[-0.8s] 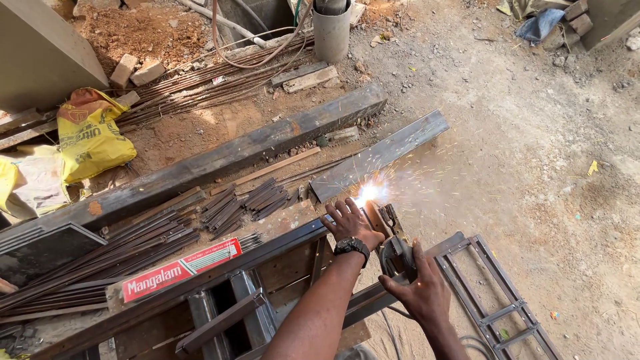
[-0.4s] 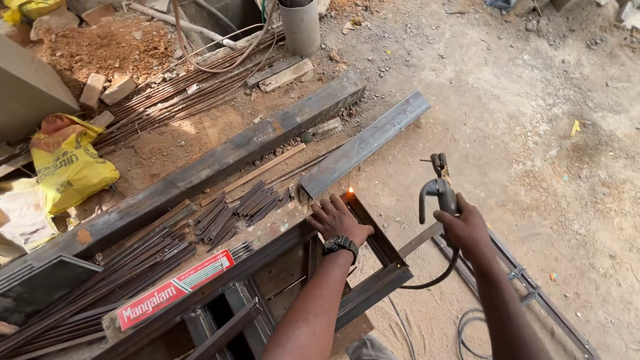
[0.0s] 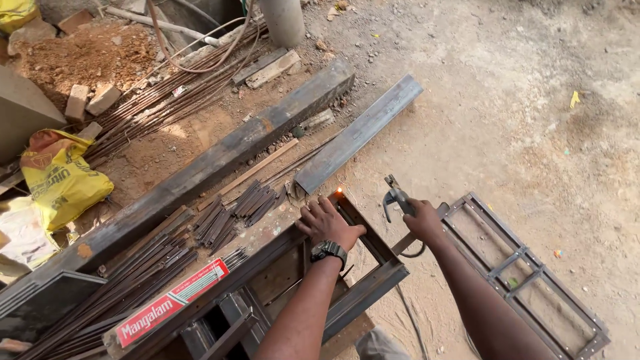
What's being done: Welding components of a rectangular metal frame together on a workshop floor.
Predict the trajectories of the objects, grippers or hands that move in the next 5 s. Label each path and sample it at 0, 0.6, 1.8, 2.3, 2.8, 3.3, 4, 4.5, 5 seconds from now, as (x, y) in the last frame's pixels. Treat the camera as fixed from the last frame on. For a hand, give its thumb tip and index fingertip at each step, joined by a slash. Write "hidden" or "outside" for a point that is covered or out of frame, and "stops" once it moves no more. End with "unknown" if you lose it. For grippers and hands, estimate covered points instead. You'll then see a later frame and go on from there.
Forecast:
welding electrode holder with cable: (399, 198) (401, 218) stops
rectangular angle-iron frame: (295, 285) (312, 280) (310, 282) (306, 281) (293, 290) (281, 301) stops
left hand: (363, 232)/(320, 197) (323, 223)/(308, 210) (310, 222)/(304, 218) (309, 220)/(304, 218) (358, 308)/(338, 281) (347, 317)/(337, 299) stops
right hand: (407, 217)/(410, 199) (381, 253)/(392, 248) (387, 280)/(405, 255) (402, 270)/(402, 263) (399, 265)/(399, 260) (400, 262)/(400, 259) stops

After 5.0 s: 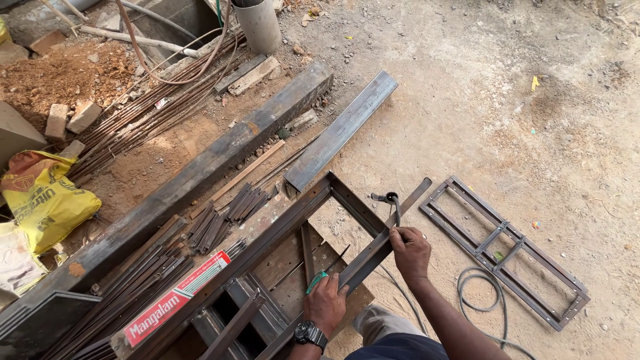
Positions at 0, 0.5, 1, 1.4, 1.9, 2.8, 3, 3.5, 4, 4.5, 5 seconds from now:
welding electrode holder with cable: (389, 199) (385, 200) (392, 199) (424, 193) (446, 276) (422, 283) (422, 283) (422, 286) (421, 284) (421, 284) (453, 270)
right hand: (392, 231)/(394, 234) (387, 195)/(397, 191) (385, 197)/(393, 197) (435, 230)/(439, 206) (440, 307)/(448, 292) (421, 317)/(439, 286) (420, 317)/(438, 288) (418, 316)/(437, 289) (418, 316)/(436, 286) (419, 316)/(437, 287) (443, 300)/(464, 275)

